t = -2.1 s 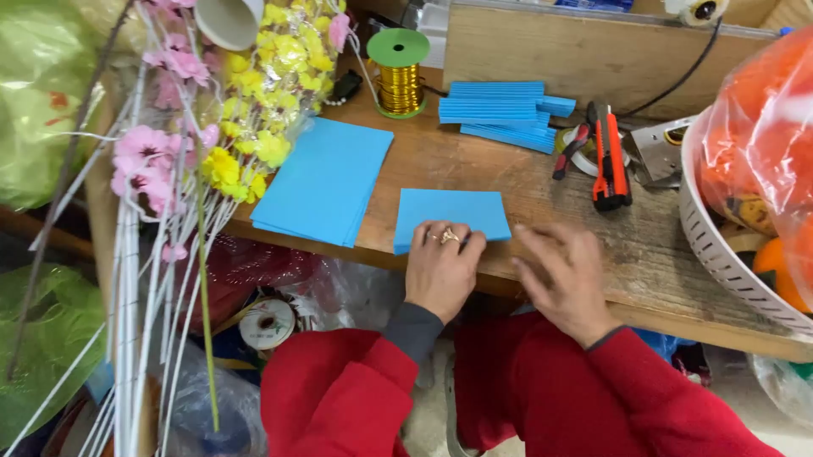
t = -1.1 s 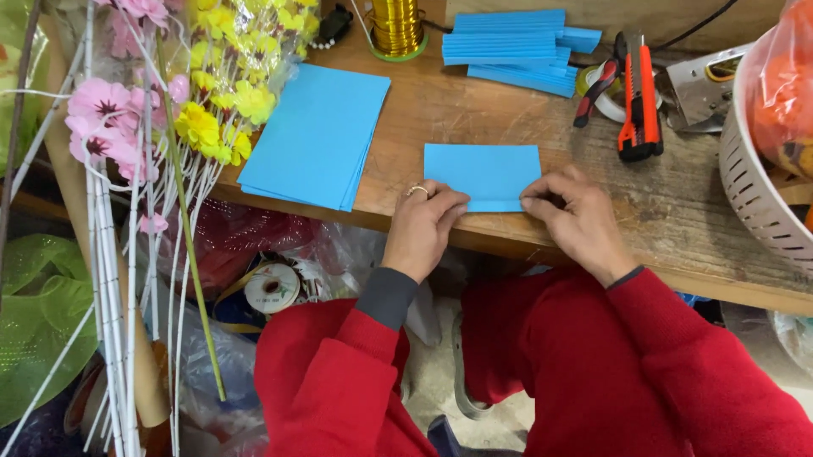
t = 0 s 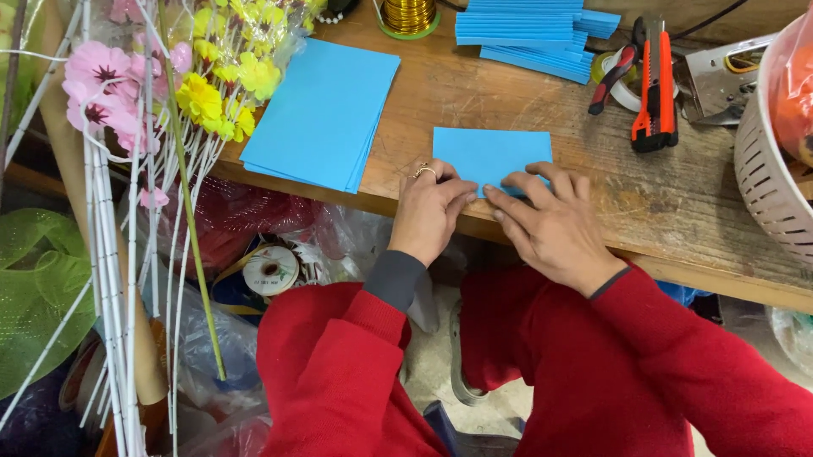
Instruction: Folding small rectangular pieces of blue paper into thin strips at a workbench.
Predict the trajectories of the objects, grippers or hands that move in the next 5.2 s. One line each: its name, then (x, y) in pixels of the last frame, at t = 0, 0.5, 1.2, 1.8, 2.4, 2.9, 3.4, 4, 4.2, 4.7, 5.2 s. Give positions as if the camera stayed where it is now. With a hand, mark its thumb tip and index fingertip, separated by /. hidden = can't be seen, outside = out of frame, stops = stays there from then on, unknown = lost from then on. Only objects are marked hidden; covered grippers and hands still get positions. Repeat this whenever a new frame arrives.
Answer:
blue paper sheet with accordion pleats: (493, 163) (492, 163) (495, 166) (462, 191) (488, 174) (492, 173) stops
left hand: (475, 193)/(475, 191) (473, 195)/(473, 192) (486, 237)/(462, 189) (446, 218)/(443, 229) (504, 202)/(518, 194) (467, 210)/(482, 198) (474, 201)/(480, 197) stops
right hand: (499, 214)/(490, 196) (555, 209)/(545, 194) (558, 221)/(549, 203) (539, 229)/(523, 207) (536, 209)/(536, 181) (536, 208)/(530, 196) (534, 198)/(534, 189) (537, 198)/(537, 189) (535, 200)/(537, 191) (538, 201)/(535, 193) (517, 226)/(504, 204)

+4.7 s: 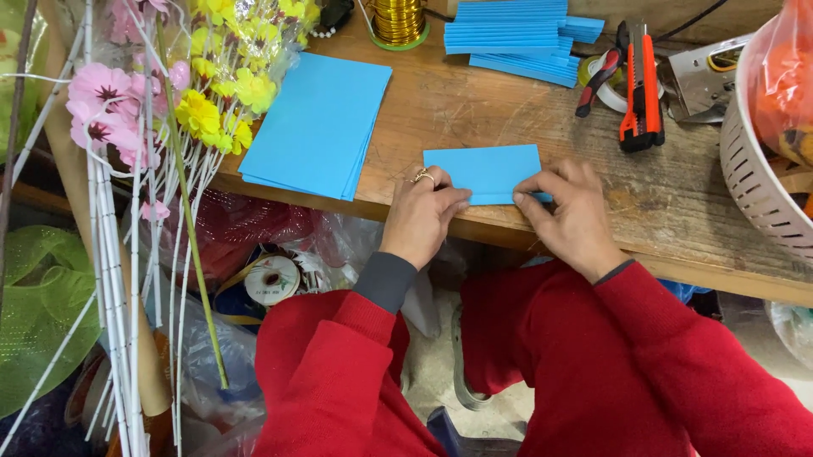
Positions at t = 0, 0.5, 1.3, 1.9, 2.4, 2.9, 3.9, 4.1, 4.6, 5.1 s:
left hand: (466, 202)/(469, 198) (466, 198)/(470, 199) (543, 241)/(513, 186) (444, 224)/(402, 192) unknown
right hand: (523, 197)/(520, 189) (503, 222)/(490, 201) (554, 216)/(535, 193) (551, 227)/(538, 212) (556, 172)/(559, 181) (523, 198)/(526, 199) (520, 194)/(518, 187) (522, 192)/(521, 185) (523, 194)/(521, 185) (491, 216)/(483, 196)

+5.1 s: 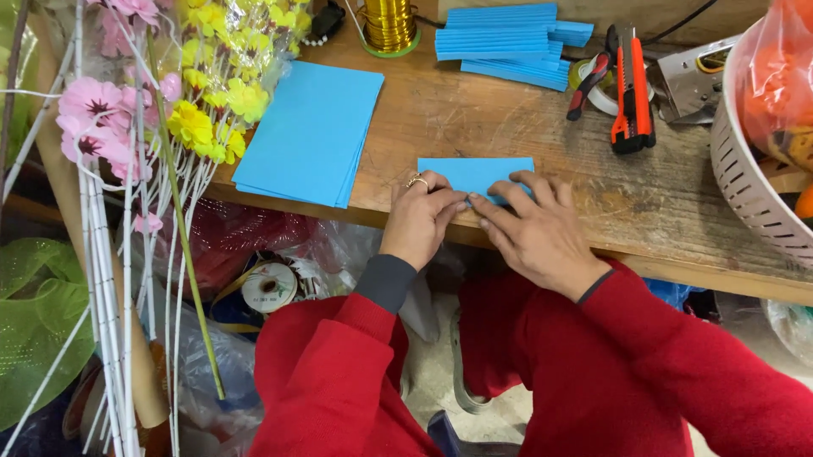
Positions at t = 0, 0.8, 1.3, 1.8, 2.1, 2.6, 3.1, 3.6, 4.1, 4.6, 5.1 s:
blue paper sheet with accordion pleats: (476, 180) (476, 184) (475, 186) (465, 205) (433, 160) (480, 184) stops
left hand: (464, 204)/(466, 203) (504, 241)/(469, 194) (442, 234)/(387, 224) (436, 214)/(436, 231) (437, 185)/(430, 184) (472, 204)/(478, 197) (460, 208)/(468, 201) stops
right hand: (485, 223)/(477, 203) (541, 226)/(526, 208) (534, 230)/(517, 212) (544, 232)/(529, 209) (562, 216)/(550, 192) (526, 206)/(520, 196) (513, 208)/(509, 200) (514, 194)/(514, 185) (514, 195)/(514, 186) (516, 199)/(514, 189) (485, 221)/(474, 203)

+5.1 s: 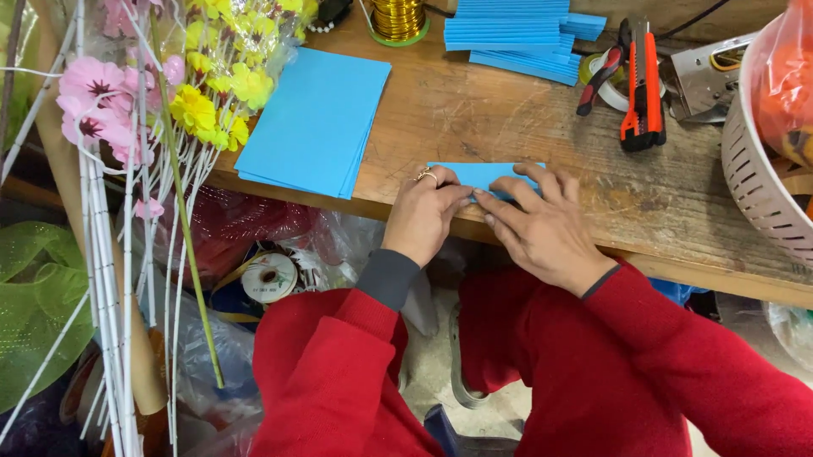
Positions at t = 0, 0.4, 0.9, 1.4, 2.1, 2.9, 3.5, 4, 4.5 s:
blue paper sheet with accordion pleats: (486, 180) (488, 182) (487, 181) (489, 182) (441, 172) (480, 173) (482, 187) stops
left hand: (469, 198)/(472, 196) (468, 197)/(470, 194) (517, 220)/(500, 190) (461, 227)/(438, 183) (445, 191)/(436, 187) (455, 192)/(462, 173) (460, 207)/(471, 201) (467, 194)/(471, 195) (467, 195)/(471, 193)
right hand: (492, 218)/(481, 200) (544, 214)/(529, 198) (553, 215)/(541, 200) (555, 216)/(542, 199) (562, 213)/(561, 180) (522, 192)/(521, 178) (505, 208)/(502, 202) (504, 197)/(504, 188) (503, 195)/(503, 184)

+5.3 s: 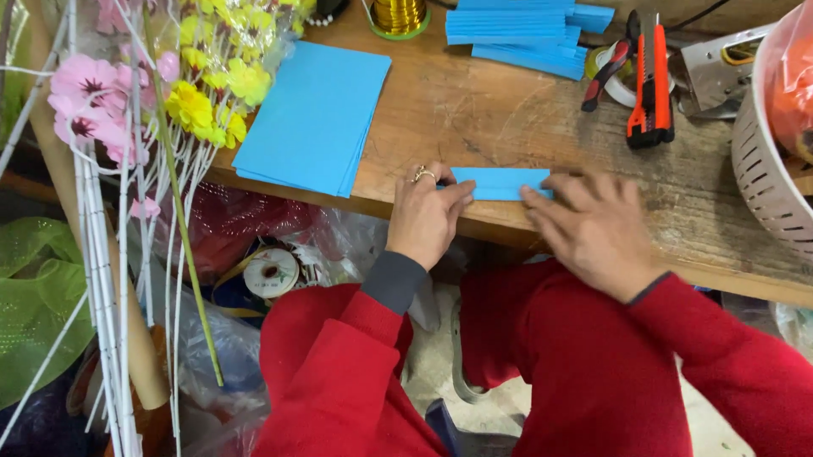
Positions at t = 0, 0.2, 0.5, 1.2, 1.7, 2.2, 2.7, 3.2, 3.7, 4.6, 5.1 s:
blue paper sheet with accordion pleats: (492, 184) (490, 183) (485, 181) (480, 209) (493, 202) (490, 204) (508, 191) (498, 200) (498, 196) (490, 193) (501, 195)
left hand: (470, 196)/(474, 188) (476, 200)/(471, 183) (529, 238)/(502, 184) (464, 232)/(446, 232) (488, 223)/(496, 187) (495, 217)/(508, 193) (471, 211)/(483, 189) (471, 213)/(481, 207) (477, 200)/(483, 197) (474, 202)/(481, 195) (470, 202)/(478, 193)
right hand: (534, 215)/(525, 198) (545, 215)/(536, 198) (546, 214)/(534, 194) (550, 231)/(528, 215) (555, 246)/(590, 200) (542, 229)/(535, 218) (548, 207)/(548, 192) (522, 218)/(519, 208) (517, 204)/(517, 193) (497, 222)/(493, 202) (561, 221)/(550, 202)

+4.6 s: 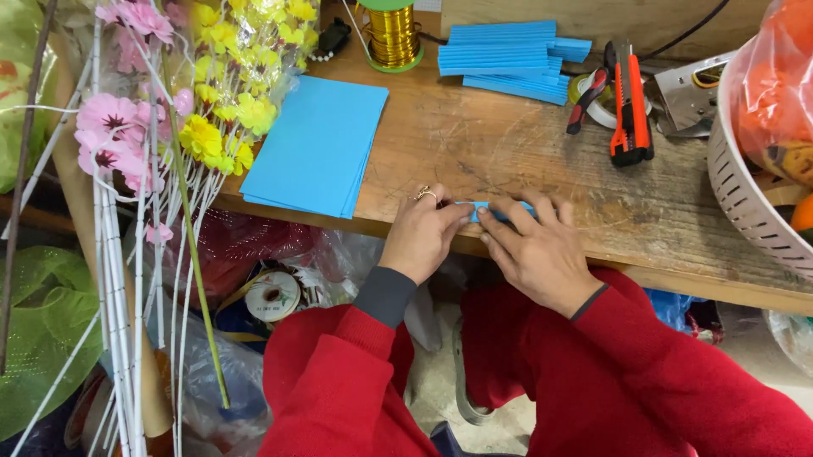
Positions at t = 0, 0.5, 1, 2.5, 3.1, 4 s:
blue paper sheet with accordion pleats: (480, 212) (490, 213) (492, 214) (449, 243) (480, 203) (483, 214)
left hand: (465, 221)/(472, 214) (462, 221)/(469, 212) (504, 255)/(486, 210) (480, 231)/(453, 230) (456, 208)/(469, 185) (451, 219)/(457, 216)
right hand: (487, 239)/(482, 220) (547, 236)/(536, 218) (552, 240)/(542, 226) (503, 278)/(507, 232) (514, 226)/(505, 202) (517, 216)/(513, 211)

